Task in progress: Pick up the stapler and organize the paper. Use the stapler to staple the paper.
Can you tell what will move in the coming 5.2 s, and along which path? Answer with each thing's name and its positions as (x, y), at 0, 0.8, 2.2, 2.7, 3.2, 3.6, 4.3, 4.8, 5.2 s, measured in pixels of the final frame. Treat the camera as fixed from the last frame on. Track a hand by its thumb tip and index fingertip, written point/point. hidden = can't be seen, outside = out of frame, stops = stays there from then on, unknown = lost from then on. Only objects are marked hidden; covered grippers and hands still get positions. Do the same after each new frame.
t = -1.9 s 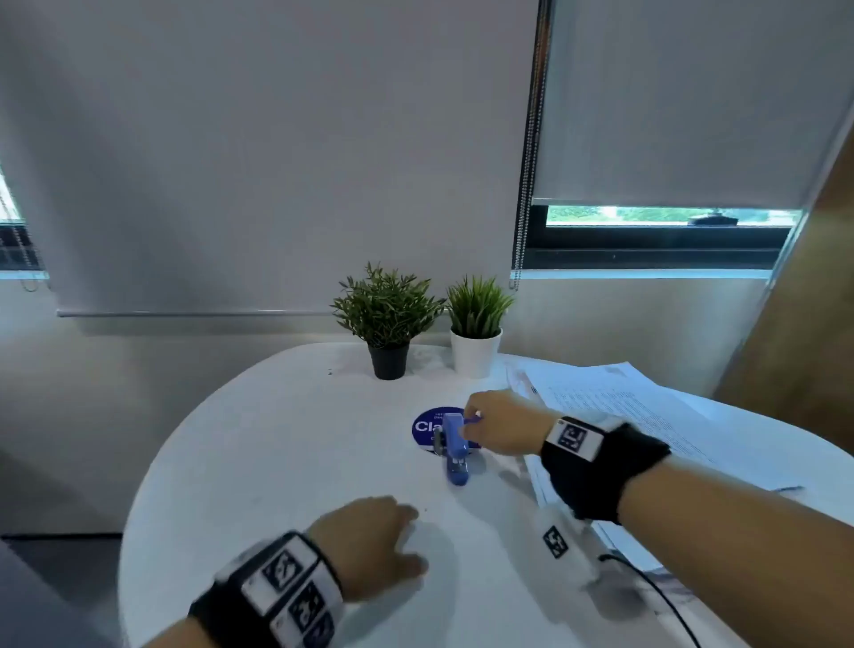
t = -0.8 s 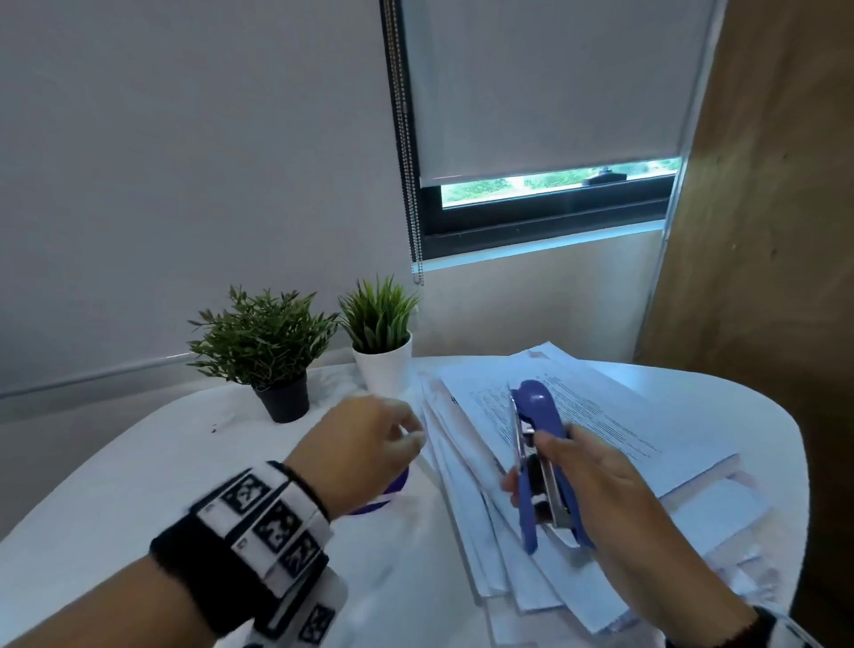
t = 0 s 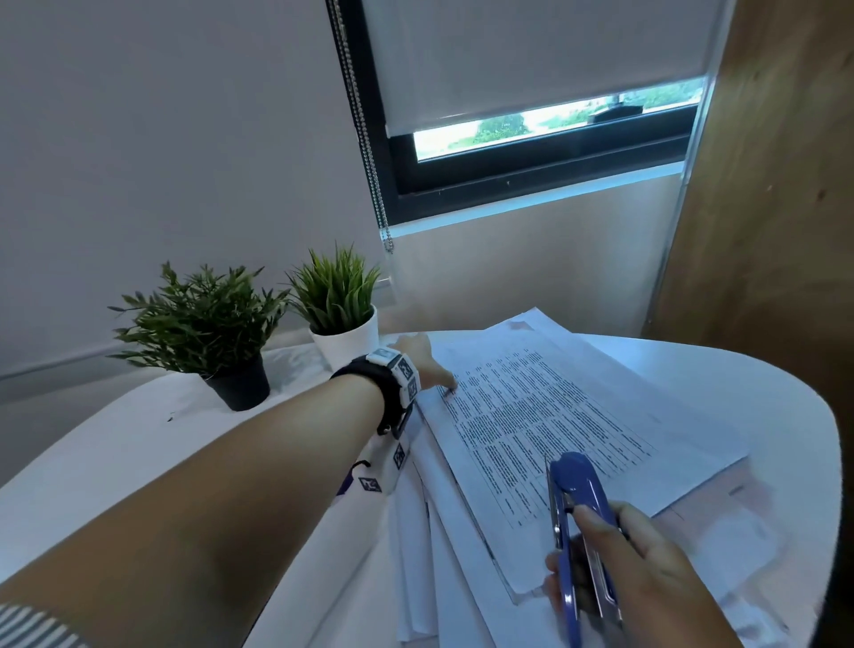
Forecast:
blue stapler: (583, 541) (583, 538) outside outside outside outside outside outside outside
set of printed paper sheets: (554, 434) (521, 434) outside outside outside outside stops
left hand: (459, 386)/(428, 351) (417, 322)/(399, 325) outside outside outside outside outside stops
right hand: (567, 515)/(562, 532) (565, 516)/(561, 532) outside outside outside outside/(144, 626) outside outside outside

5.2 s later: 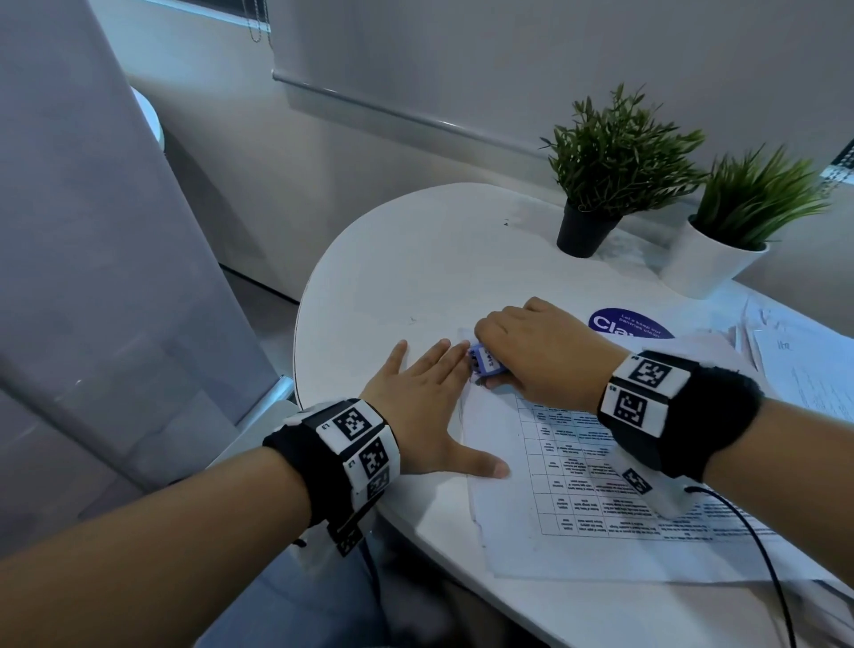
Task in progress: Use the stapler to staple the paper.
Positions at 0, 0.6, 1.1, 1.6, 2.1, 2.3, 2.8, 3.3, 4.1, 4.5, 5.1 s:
blue stapler: (487, 363) (496, 355) (489, 364) (496, 353) (520, 371) (521, 373) (526, 361) (502, 351) (520, 379) hidden hidden
left hand: (507, 467)/(475, 346) (505, 467)/(475, 347) (511, 467)/(484, 350) (509, 468)/(472, 349) (510, 464)/(476, 356) (509, 464)/(486, 373) (508, 468)/(493, 383) (433, 350)/(454, 352) (266, 342)/(284, 334) unknown
right hand: (479, 381)/(492, 350) (475, 371)/(496, 350) (483, 378)/(493, 350) (472, 371)/(502, 357) (475, 375)/(501, 368) (474, 378)/(500, 371) (483, 367)/(494, 363) (454, 343)/(488, 344) (472, 392)/(520, 372) unknown

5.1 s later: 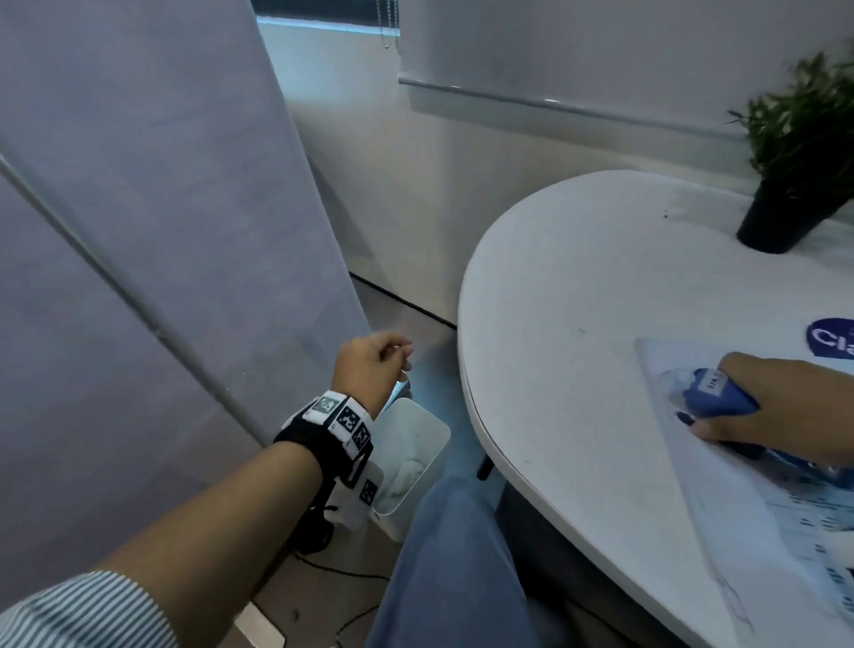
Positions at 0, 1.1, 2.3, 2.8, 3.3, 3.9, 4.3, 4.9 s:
blue stapler: hidden (744, 474) (716, 481) (719, 497) (719, 469) (786, 505) (801, 507) (817, 497)

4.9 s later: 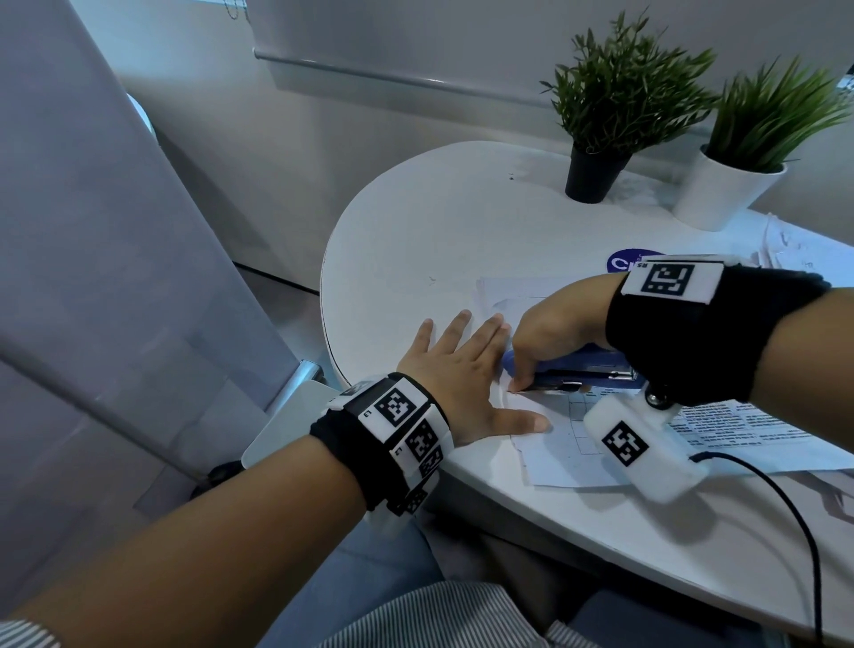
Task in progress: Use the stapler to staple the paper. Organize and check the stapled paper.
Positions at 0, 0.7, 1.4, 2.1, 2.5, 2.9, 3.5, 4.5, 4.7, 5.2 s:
blue stapler: (571, 367) (573, 383) (479, 317) (398, 294) (468, 294) (530, 298) (564, 292) (636, 240) stops
left hand: (547, 423)/(509, 338) (548, 413)/(508, 330) (420, 316)/(446, 324) (391, 335)/(406, 333) (273, 333)/(280, 325) (247, 375)/(260, 371) (288, 296)/(292, 297) (562, 497)/(538, 433) (558, 517)/(531, 431) (563, 499)/(513, 418)
right hand: (513, 385)/(537, 381) (512, 380)/(539, 383) (448, 314)/(477, 308) (390, 327)/(426, 293) (410, 321)/(476, 296) (560, 340)/(625, 320) (502, 286)/(563, 289) (558, 324)/(542, 275) (559, 336)/(547, 276) (557, 339)/(552, 284)

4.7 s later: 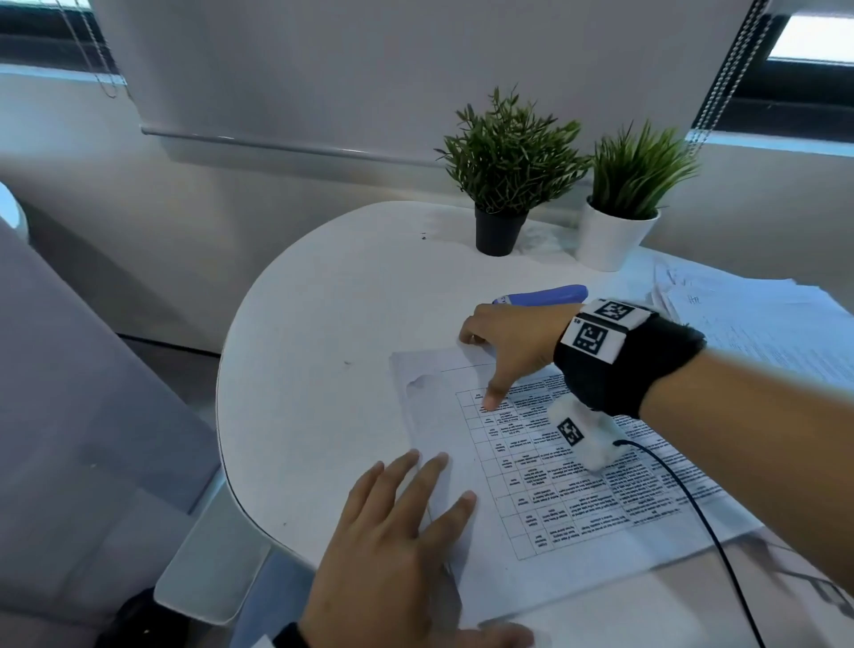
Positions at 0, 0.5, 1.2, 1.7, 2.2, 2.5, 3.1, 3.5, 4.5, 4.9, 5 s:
set of printed paper sheets: (574, 465) (576, 473) (529, 488) (520, 493) (515, 488) (518, 498) (529, 510) (532, 494) (735, 263) (759, 251) (726, 273)
left hand: (504, 641)/(466, 527) (506, 614)/(447, 512) (376, 494)/(325, 430) (409, 490)/(365, 404) (420, 487)/(366, 404) (434, 490)/(364, 403) (433, 485)/(362, 462) (435, 481)/(360, 451) (482, 305)/(476, 264) (458, 291)/(470, 282) (471, 310)/(460, 298)
right hand: (484, 408)/(466, 341) (481, 413)/(471, 351) (490, 354)/(497, 333) (558, 369)/(565, 369) (553, 413)/(563, 393) (538, 435)/(576, 427) (545, 464)/(555, 444) (556, 450)/(588, 433) (718, 210)/(664, 219) (775, 137)/(679, 173) (754, 164)/(660, 194)

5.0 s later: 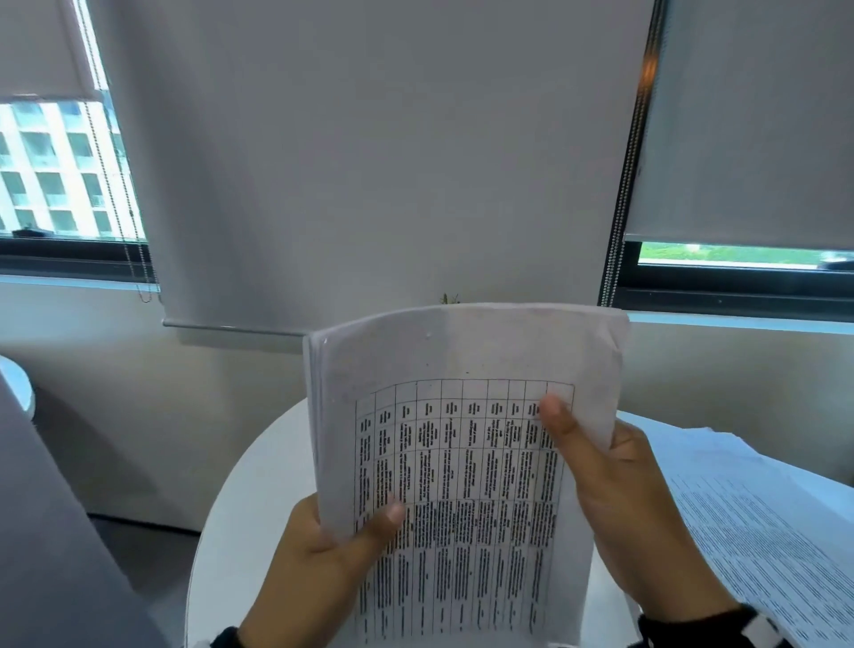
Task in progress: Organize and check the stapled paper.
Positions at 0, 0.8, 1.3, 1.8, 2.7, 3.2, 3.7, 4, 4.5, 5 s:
blue stapler: hidden hidden hidden hidden hidden hidden (494, 475) (487, 486) (480, 375) (421, 418)
set of printed paper sheets: (458, 508) (440, 528) (434, 496) (454, 542) (463, 622) (416, 598) (339, 630) (352, 634) (399, 646) outside
left hand: (405, 496)/(399, 486) (337, 494)/(319, 485) (308, 508)/(308, 480) (316, 572)/(320, 510) (424, 537)/(366, 425) (366, 472)/(376, 494) (260, 567)/(271, 585) (272, 584)/(287, 603) (320, 565)/(320, 608) (365, 554)/(366, 585)
right hand: (551, 403)/(517, 412) (567, 454)/(570, 449) (597, 490)/(583, 468) (606, 538)/(599, 514) (531, 535)/(557, 556) (468, 440)/(503, 461) (493, 484)/(501, 440) (481, 496)/(494, 475) (484, 346)/(486, 356) (429, 373)/(429, 375)

